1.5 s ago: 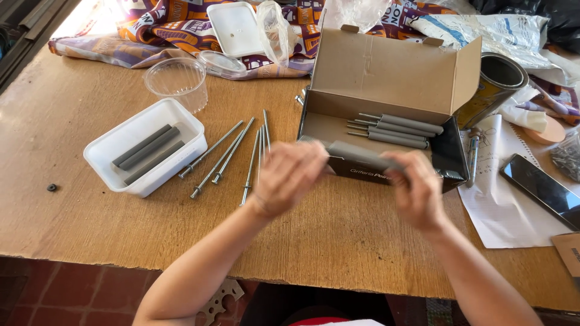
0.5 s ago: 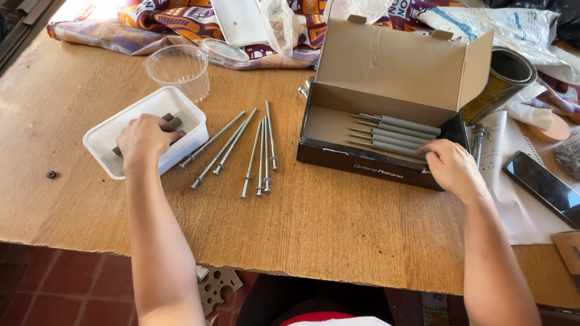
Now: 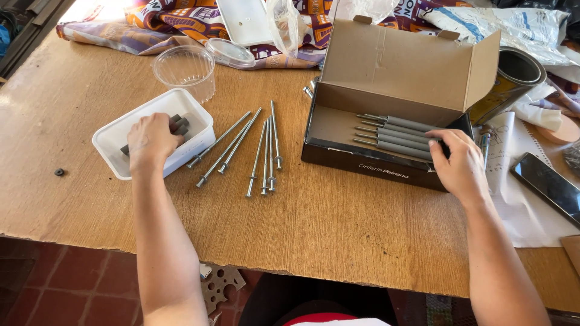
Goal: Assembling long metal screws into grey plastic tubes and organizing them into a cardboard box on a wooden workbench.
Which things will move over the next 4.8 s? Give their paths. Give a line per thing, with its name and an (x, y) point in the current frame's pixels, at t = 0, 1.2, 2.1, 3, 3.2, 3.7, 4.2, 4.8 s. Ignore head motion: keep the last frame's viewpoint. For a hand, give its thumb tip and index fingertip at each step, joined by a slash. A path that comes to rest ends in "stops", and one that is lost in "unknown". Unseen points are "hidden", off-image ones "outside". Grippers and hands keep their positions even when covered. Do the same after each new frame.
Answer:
grey plastic tube: (168, 134) (263, 157) (310, 190) (275, 155) (289, 168) (285, 165) (297, 177) (372, 184)
long metal screw: (271, 154) (286, 154) (312, 177) (383, 156) (373, 170) (377, 164) (328, 182) (356, 181)
left hand: (177, 137)/(171, 131) (274, 156)/(288, 148) (330, 189)/(336, 186) (301, 152)/(299, 142) (314, 166)/(316, 156) (307, 164)/(313, 153) (319, 181)/(327, 167) (348, 195)/(360, 169)
right hand: (435, 143)/(428, 135) (352, 198)/(345, 189) (340, 214)/(347, 176) (445, 153)/(435, 151) (440, 159)/(425, 157) (447, 159)/(433, 155) (370, 190)/(363, 168) (395, 195)/(386, 183)

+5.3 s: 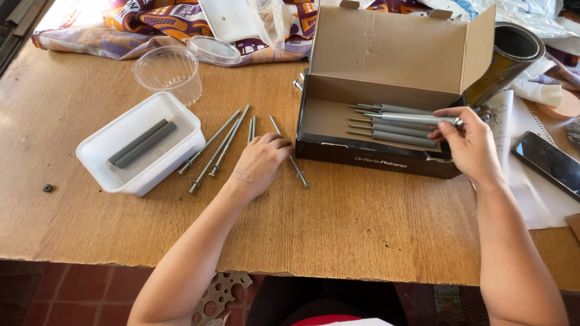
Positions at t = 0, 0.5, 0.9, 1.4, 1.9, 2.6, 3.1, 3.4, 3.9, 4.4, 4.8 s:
grey plastic tube: (138, 140) (138, 140) (138, 140) (138, 140) (142, 135) (144, 116) (261, 117) (259, 123) (295, 157) (331, 193) (412, 123)
long metal screw: (289, 152) (276, 151) (287, 139) (330, 162) (349, 157) (359, 146) (363, 151) (351, 150) (334, 166) (315, 190) (402, 122)
left hand: (277, 154)/(293, 147) (277, 146)/(277, 150) (292, 139)/(296, 138) (313, 154)/(315, 142) (152, 140)/(142, 139) (155, 120)/(148, 110) (278, 113)/(291, 104) (277, 123)/(286, 111) (312, 159)/(329, 150) (345, 202)/(359, 194) (263, 121)/(254, 104)
right hand: (444, 122)/(438, 115) (442, 120)/(445, 113) (355, 191)/(364, 157) (361, 186)/(357, 186) (377, 181)/(370, 184) (391, 171)/(381, 168) (409, 172)/(398, 168) (401, 169)/(389, 168) (377, 182)/(372, 161) (349, 202)/(345, 183) (434, 126)/(427, 120)

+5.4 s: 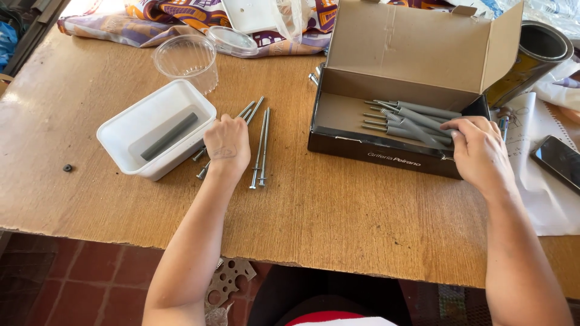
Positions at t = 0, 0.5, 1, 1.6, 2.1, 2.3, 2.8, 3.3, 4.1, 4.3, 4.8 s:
grey plastic tube: (169, 137) (169, 137) (169, 137) (172, 135) (173, 133) (165, 123) (290, 92) (299, 112) (361, 178) (359, 174) (432, 116)
long metal screw: (246, 125) (260, 85) (351, 148) (385, 129) (378, 136) (372, 137) (400, 131) (391, 136) (342, 175) (342, 172) (421, 112)
left hand: (231, 140)/(237, 141) (262, 104)/(260, 101) (353, 175)/(353, 166) (216, 126)/(217, 110) (168, 142)/(166, 132) (160, 133)/(161, 121) (275, 95)/(283, 83) (287, 114)/(293, 100) (353, 177)/(365, 173) (354, 179)/(363, 174) (290, 124)/(297, 109)
right hand: (460, 135)/(443, 127) (423, 141)/(425, 134) (344, 206)/(340, 178) (384, 168)/(373, 166) (386, 168)/(374, 164) (385, 167)/(374, 163) (454, 145)/(438, 143) (445, 149)/(432, 148) (381, 182)/(374, 153) (366, 182)/(359, 169) (442, 123)/(443, 114)

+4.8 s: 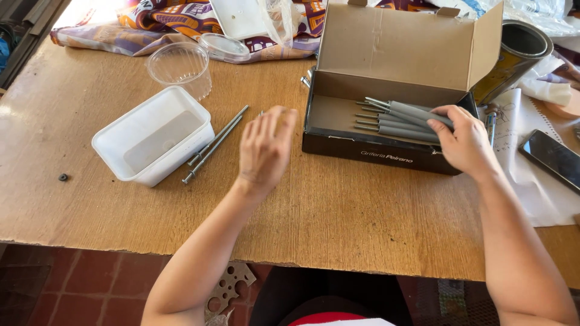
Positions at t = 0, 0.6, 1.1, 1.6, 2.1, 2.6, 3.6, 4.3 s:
grey plastic tube: hidden (159, 149) (159, 149) (159, 149) (159, 149) (158, 143) (266, 108) (350, 178)
long metal screw: (218, 135) (219, 135) (266, 111) (326, 166) (345, 145) (338, 144) (346, 139) (333, 178)
left hand: (284, 127)/(290, 112) (227, 124)/(232, 131) (271, 111)/(270, 101) (321, 168)/(322, 159) (153, 139)/(140, 131) (166, 144)/(156, 133) (267, 113)/(277, 101) (348, 189)/(357, 186)
right hand: (431, 122)/(433, 113) (425, 124)/(431, 117) (394, 145)/(398, 129) (352, 190)/(345, 188) (372, 172)/(361, 176) (370, 168)/(361, 172) (387, 159)/(376, 151) (355, 190)/(351, 165)

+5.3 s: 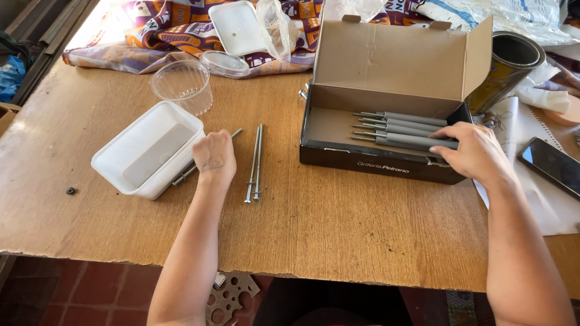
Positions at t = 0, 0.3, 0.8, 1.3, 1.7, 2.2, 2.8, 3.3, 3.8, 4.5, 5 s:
grey plastic tube: hidden hidden hidden hidden hidden (266, 109) (289, 132) (341, 182) (417, 138) stops
long metal screw: (208, 157) (212, 141) (342, 163) (341, 168) (330, 173) (357, 143) (347, 148) (326, 180) (407, 137) stops
long metal screw: (253, 164) (253, 164) (253, 164) (253, 164) (253, 164) (253, 164) (253, 164) (253, 164) (253, 164) (253, 165) (251, 140)
left hand: (213, 152)/(224, 152) (219, 134)/(225, 131) (343, 169)/(340, 146) (178, 126)/(177, 117) (170, 162)/(167, 154) (268, 111)/(270, 101) (290, 131)/(304, 126) (344, 189)/(354, 188) (272, 134)/(262, 122) (262, 157)/(250, 149) (259, 134)/(253, 125)
right hand: (435, 147)/(433, 136) (442, 121)/(445, 109) (361, 199)/(355, 184) (378, 183)/(366, 183) (374, 182)/(363, 182) (399, 160)/(392, 157) (388, 159)/(382, 150) (350, 192)/(346, 171) (428, 141)/(429, 135) (436, 142)/(428, 140) (422, 132)/(425, 123)

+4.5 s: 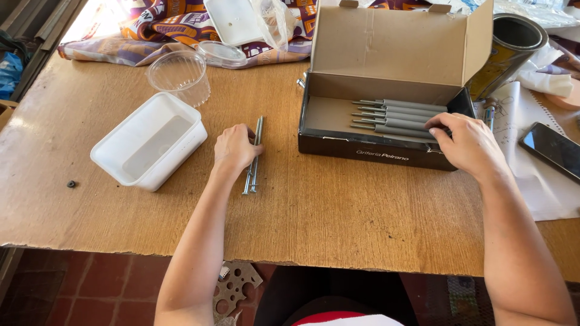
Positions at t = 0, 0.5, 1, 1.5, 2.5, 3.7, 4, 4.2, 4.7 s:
grey plastic tube: hidden hidden hidden hidden (175, 102) (270, 159) (292, 176) (316, 188) (328, 184)
long metal screw: (252, 157) (249, 131) (324, 165) (326, 165) (335, 158) (351, 155) (332, 172) (305, 185) (313, 182)
left hand: (261, 149)/(249, 141) (257, 124)/(252, 116) (331, 169)/(324, 156) (167, 153)/(167, 141) (178, 114)/(181, 101) (278, 168)/(281, 151) (300, 185)/(304, 169) (320, 195)/(323, 175) (328, 191)/(328, 177)
right hand: (437, 129)/(429, 128) (422, 119)/(425, 110) (356, 193)/(347, 181) (364, 181)/(355, 179) (370, 166)/(362, 163) (382, 156)/(381, 157) (357, 180)/(354, 160) (339, 200)/(335, 163) (339, 191)/(330, 178)

